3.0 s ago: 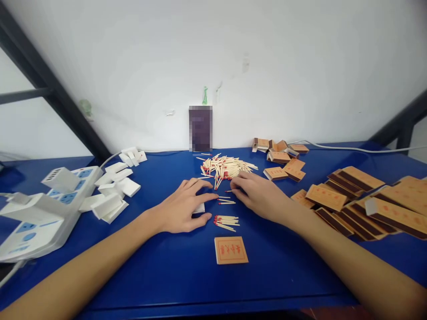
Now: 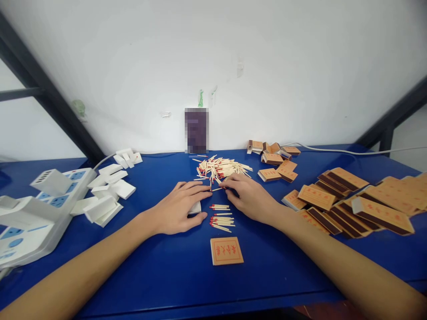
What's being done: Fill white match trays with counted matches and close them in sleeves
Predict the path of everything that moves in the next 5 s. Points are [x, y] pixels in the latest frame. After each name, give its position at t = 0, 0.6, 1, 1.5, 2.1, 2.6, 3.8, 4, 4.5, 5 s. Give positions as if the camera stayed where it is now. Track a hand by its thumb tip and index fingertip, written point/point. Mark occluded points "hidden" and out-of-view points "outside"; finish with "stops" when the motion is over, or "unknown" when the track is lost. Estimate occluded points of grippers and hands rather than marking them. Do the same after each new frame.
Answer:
left hand: [206, 215]/[215, 196] [207, 216]/[216, 194] [207, 215]/[215, 195] [206, 214]/[214, 198] [202, 201]/[198, 204] [200, 198]/[199, 198] [208, 215]/[216, 204] [207, 214]/[216, 203] [207, 207]/[211, 196] [205, 199]/[205, 181]
right hand: [227, 189]/[217, 188] [229, 189]/[214, 186] [230, 188]/[220, 189] [233, 186]/[220, 182] [231, 188]/[220, 190] [225, 193]/[219, 198] [222, 189]/[211, 186] [222, 191]/[218, 193] [228, 190]/[218, 189] [228, 190]/[228, 194]

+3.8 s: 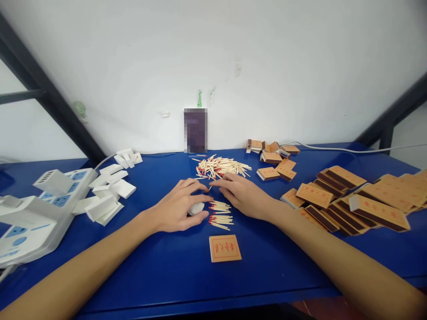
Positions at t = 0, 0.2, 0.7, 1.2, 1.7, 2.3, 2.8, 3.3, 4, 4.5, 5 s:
left hand: [207, 214]/[215, 203] [206, 213]/[215, 202] [206, 205]/[210, 195] [204, 198]/[204, 180] [204, 199]/[204, 184] [204, 186]/[204, 181] [204, 185]/[202, 186] [205, 189]/[202, 191] [206, 189]/[202, 191] [193, 186]/[199, 186] [204, 190]/[204, 192]
right hand: [221, 188]/[210, 186] [221, 189]/[217, 192] [227, 189]/[217, 188] [227, 189]/[227, 193] [219, 182]/[210, 178] [222, 191]/[214, 190] [229, 188]/[221, 191] [230, 192]/[223, 194] [231, 184]/[220, 185] [237, 189]/[225, 195] [225, 189]/[221, 192]

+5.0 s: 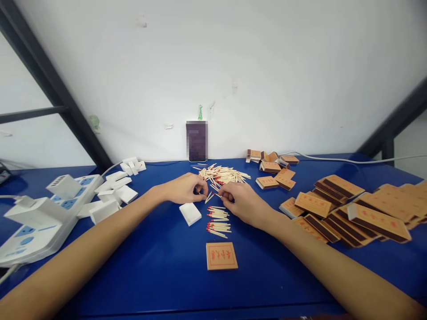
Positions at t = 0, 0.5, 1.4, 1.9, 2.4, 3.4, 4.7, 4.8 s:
left hand: [204, 197]/[204, 199] [201, 194]/[200, 192] [212, 197]/[209, 200] [208, 187]/[205, 193] [199, 183]/[208, 179] [198, 188]/[203, 190] [195, 184]/[202, 191] [194, 184]/[200, 191]
right hand: [225, 198]/[221, 200] [219, 195]/[215, 197] [217, 207]/[212, 206] [226, 190]/[216, 192] [223, 195]/[207, 195] [220, 196]/[214, 194] stops

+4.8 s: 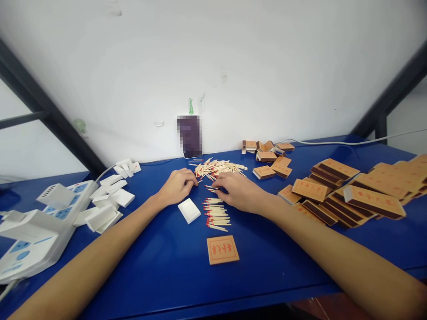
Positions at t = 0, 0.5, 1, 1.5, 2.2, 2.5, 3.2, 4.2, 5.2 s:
left hand: [191, 181]/[198, 188] [199, 187]/[211, 193] [199, 174]/[196, 181] [198, 181]/[208, 176] [197, 184]/[209, 181] [196, 183]/[210, 184] [204, 184]/[205, 183] [202, 181]/[202, 183] [202, 186]/[202, 187]
right hand: [216, 191]/[212, 191] [213, 192]/[210, 195] [223, 182]/[216, 184] [223, 184]/[211, 179] [219, 185]/[205, 182] [219, 184]/[207, 184] [209, 187]/[208, 191] [211, 190]/[210, 194] [215, 181]/[208, 186]

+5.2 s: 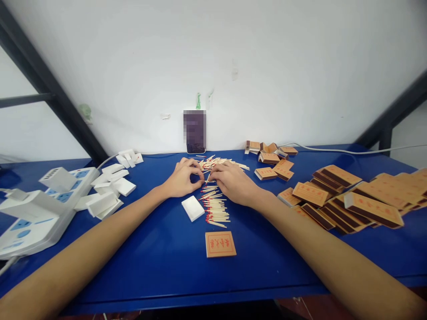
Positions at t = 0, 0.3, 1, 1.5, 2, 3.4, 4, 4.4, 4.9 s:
white match tray: [193, 208] [193, 208] [193, 208] [193, 208] [193, 208] [194, 208] [202, 209] stops
bunch of red-tipped matches: [216, 208] [216, 208] [216, 208] [216, 208] [216, 208] [216, 195] [216, 194] [215, 190] [219, 187]
left hand: [203, 182]/[203, 182] [204, 182]/[204, 182] [203, 180]/[203, 181] [205, 185]/[203, 187] [198, 175]/[199, 184] [195, 219]/[203, 201] [206, 228]/[208, 204] [214, 226]/[207, 203] [199, 216]/[200, 203]
right hand: [217, 178]/[209, 182] [216, 180]/[205, 183] [213, 183]/[205, 186] [217, 184]/[206, 181] [213, 204]/[199, 197] [212, 203]/[204, 193] [217, 204]/[204, 198] [216, 194]/[205, 189] [218, 188]/[208, 186]

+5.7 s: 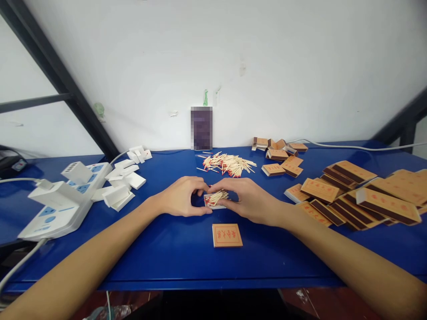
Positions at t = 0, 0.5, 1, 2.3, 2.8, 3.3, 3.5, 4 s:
left hand: [213, 214]/[206, 199] [209, 197]/[209, 194] [212, 211]/[213, 198] [215, 195]/[205, 199] [212, 190]/[210, 194] [206, 181]/[206, 185] [213, 187]/[213, 185] [212, 189]/[210, 189]
right hand: [219, 200]/[208, 194] [227, 189]/[225, 191] [226, 192]/[219, 191] [218, 203]/[214, 199] [227, 188]/[217, 187] [224, 187]/[215, 186] [223, 188]/[214, 188] [222, 187]/[212, 188]

